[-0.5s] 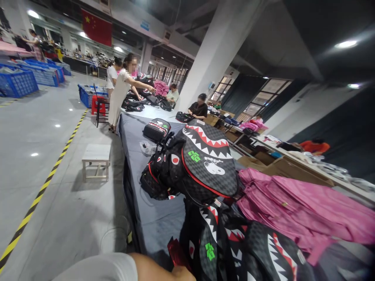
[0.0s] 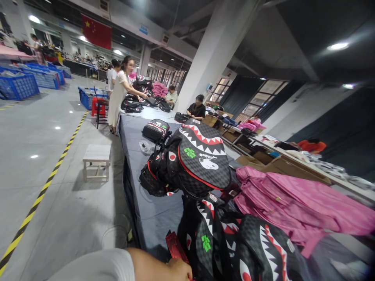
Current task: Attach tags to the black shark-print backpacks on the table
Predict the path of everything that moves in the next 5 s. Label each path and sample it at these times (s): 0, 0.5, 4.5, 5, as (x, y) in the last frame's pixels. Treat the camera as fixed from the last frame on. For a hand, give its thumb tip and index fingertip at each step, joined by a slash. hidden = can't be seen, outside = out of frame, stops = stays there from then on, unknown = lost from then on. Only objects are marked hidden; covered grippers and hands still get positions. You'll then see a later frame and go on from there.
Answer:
red and yellow hang tag: (176, 247) (175, 259) (169, 261) (169, 261)

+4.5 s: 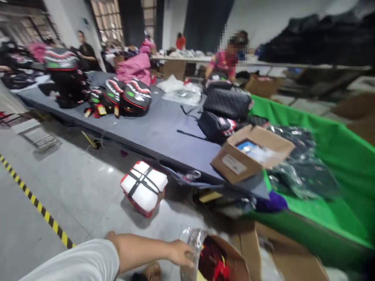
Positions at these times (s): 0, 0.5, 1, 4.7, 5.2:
bundle of red and yellow tags: hidden (87, 178) (44, 128) (60, 66) (47, 69)
black shark-print backpack: (61, 61) (61, 61) (61, 61) (81, 73) (79, 68)

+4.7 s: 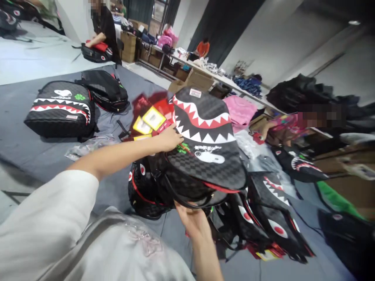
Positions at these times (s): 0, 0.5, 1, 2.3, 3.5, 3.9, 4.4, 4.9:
bundle of red and yellow tags: (151, 119) (113, 141) (95, 174) (94, 160) stops
black shark-print backpack: (202, 144) (213, 140) (194, 139) stops
red and yellow hang tag: hidden hidden hidden (106, 187) (108, 189) (109, 189) (118, 193) (118, 192)
left hand: (182, 138)/(184, 138) (148, 128)/(147, 130) (120, 177)/(124, 173) (119, 182)/(118, 186) (125, 183)/(125, 186) (126, 185)/(126, 187) (128, 190)/(130, 190) (128, 181)/(131, 182)
right hand: (207, 199)/(196, 197) (222, 202)/(225, 196) (133, 204)/(134, 199) (130, 200)/(133, 196) (132, 199)/(133, 197) (131, 199)/(134, 196) (129, 203)/(126, 205) (128, 198)/(128, 203)

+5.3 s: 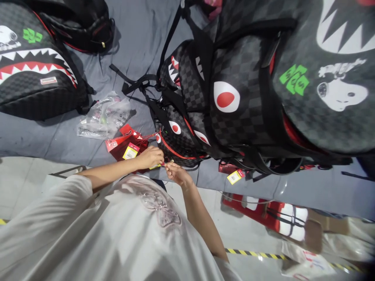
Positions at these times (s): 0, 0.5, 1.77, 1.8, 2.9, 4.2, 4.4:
red and yellow hang tag: (154, 165) (146, 162) (158, 173) (158, 173) (144, 164) stops

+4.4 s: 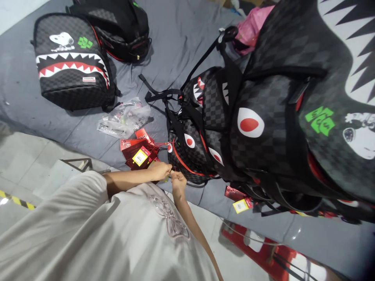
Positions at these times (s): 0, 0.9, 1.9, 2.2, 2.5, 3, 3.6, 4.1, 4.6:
red and yellow hang tag: (155, 166) (161, 174) (166, 174) (166, 174) (166, 174) (166, 174) (166, 174) hidden hidden
red and yellow hang tag: hidden hidden (159, 138) (168, 157) (169, 160) (177, 163) (174, 170) (170, 174) (170, 174)
left hand: (169, 172)/(168, 173) (152, 141)/(157, 142) (163, 130)/(162, 133) (180, 152)/(180, 155) (182, 155)/(181, 157) (190, 169)/(196, 164) (191, 168)/(189, 169) stops
right hand: (173, 169)/(171, 174) (169, 171)/(170, 174) (164, 153)/(165, 144) (199, 173)/(202, 167) (199, 173)/(201, 166) (200, 175)/(197, 177) (203, 172)/(200, 173) (200, 168)/(197, 170) (198, 166)/(195, 169)

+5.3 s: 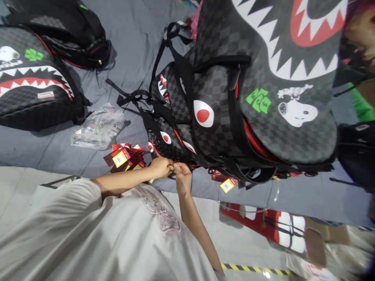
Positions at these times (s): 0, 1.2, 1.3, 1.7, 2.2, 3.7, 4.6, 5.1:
red and yellow hang tag: (155, 176) (150, 180) (149, 181) (150, 181) (150, 179) (136, 171) stops
red and yellow hang tag: hidden hidden hidden hidden hidden (134, 152) (133, 138) (149, 151)
left hand: (170, 166)/(171, 168) (171, 167)/(172, 167) (171, 167)/(172, 166) (169, 165)/(171, 165) (169, 165)/(170, 165) (131, 147)/(133, 147) (134, 123)/(133, 123) (159, 143)/(162, 144)
right hand: (175, 164)/(174, 166) (174, 164)/(174, 166) (174, 165)/(174, 166) (174, 164)/(174, 165) (174, 164)/(173, 165) (144, 149)/(141, 148) (139, 145)/(138, 144) (182, 170)/(183, 164)

